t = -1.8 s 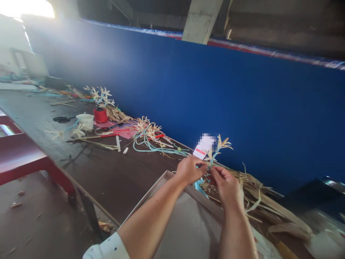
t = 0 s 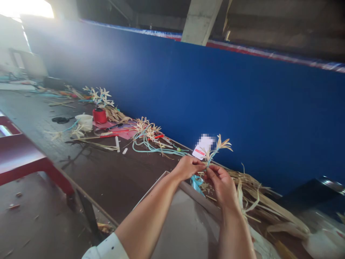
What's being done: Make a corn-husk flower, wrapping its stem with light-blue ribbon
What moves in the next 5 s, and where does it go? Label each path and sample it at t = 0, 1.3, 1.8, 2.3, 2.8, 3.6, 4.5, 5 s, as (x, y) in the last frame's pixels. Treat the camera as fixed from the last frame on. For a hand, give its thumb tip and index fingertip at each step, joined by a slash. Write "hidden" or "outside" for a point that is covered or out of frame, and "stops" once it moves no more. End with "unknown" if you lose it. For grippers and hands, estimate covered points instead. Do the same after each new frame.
corn-husk flower sprig: (213, 153) (209, 149) (210, 149) (212, 149) (209, 149) (207, 147) stops

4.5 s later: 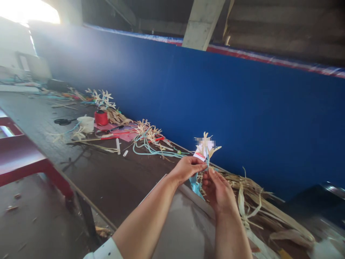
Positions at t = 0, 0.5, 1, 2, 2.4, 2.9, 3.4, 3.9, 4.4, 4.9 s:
right hand: (211, 170)/(207, 170) (205, 172)/(207, 173) (209, 172)/(209, 172) (208, 171)/(206, 170) (226, 168)/(214, 163) (212, 169)/(210, 168) (209, 170)/(210, 171) (210, 171)/(211, 171) (212, 170)/(208, 168) (210, 171)/(210, 173)

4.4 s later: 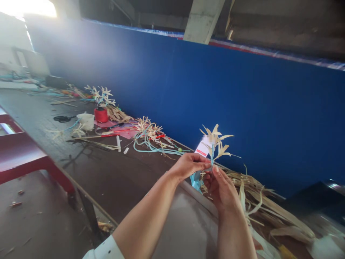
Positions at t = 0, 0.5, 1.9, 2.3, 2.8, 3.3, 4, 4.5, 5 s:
corn-husk flower sprig: (214, 148) (214, 149) (219, 150) (215, 149) (210, 150) (208, 153) (204, 149) (206, 148) (212, 150)
left hand: (213, 166)/(210, 164) (212, 166)/(211, 163) (210, 164)/(211, 163) (210, 164)/(210, 162) (205, 164)/(205, 165) (197, 158)/(195, 152) (205, 163)/(205, 164) (204, 159)/(204, 159) (210, 161)/(207, 161)
right hand: (214, 168)/(210, 166) (212, 169)/(212, 170) (213, 168)/(212, 166) (212, 168)/(212, 167) (210, 167)/(211, 168) (208, 167)/(209, 169) (207, 166)/(205, 165) (206, 166)/(203, 161) (215, 167)/(213, 159)

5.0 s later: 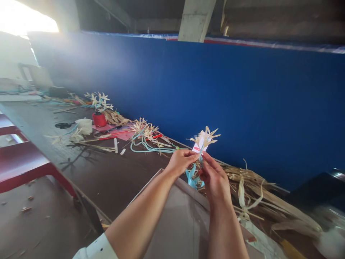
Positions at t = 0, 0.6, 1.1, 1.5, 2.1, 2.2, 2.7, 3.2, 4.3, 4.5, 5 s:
corn-husk flower sprig: (203, 145) (210, 146) (212, 146) (213, 147) (214, 146) (214, 146) (215, 148) (216, 147) (211, 156) (208, 156) (209, 154)
light-blue ribbon: (193, 177) (196, 180) (198, 182) (198, 183) stops
left hand: (200, 155)/(199, 156) (203, 160)/(203, 160) (202, 161)/(202, 159) (203, 160)/(202, 159) (201, 162)/(204, 156) (202, 162)/(205, 156) (207, 162)/(205, 162) (207, 162)/(206, 164) (204, 165)/(205, 169) (203, 165)/(201, 169) (202, 165)/(201, 168)
right hand: (206, 161)/(205, 153) (204, 160)/(203, 159) (204, 159)/(203, 158) (207, 161)/(205, 158) (207, 160)/(205, 160) (207, 160)/(205, 160) (210, 159)/(208, 160) (209, 161)/(208, 158) unknown

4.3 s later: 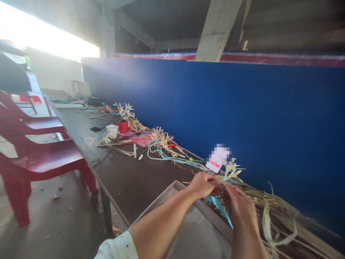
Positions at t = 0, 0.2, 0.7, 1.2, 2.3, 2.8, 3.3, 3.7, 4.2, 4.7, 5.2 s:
corn-husk flower sprig: (229, 173) (225, 173) (227, 170) (226, 168) (219, 172) (221, 174) (223, 177) (223, 175) (225, 169) (217, 164) (218, 164)
light-blue ribbon: (218, 205) (216, 202) (217, 203) (217, 203) (221, 198) (223, 201) (222, 200) (222, 201) (219, 198) (219, 197) (220, 199)
yellow hot glue gun: outside outside outside outside outside outside outside hidden (283, 232) (239, 202) (239, 202)
left hand: (222, 181)/(222, 186) (220, 181)/(218, 186) (219, 181)/(218, 184) (218, 180)/(219, 184) (214, 180)/(215, 183) (215, 183)/(215, 187) (217, 184)/(217, 189) (219, 184)/(218, 188) (220, 181)/(220, 185) (214, 176)/(215, 180) (214, 177)/(215, 180)

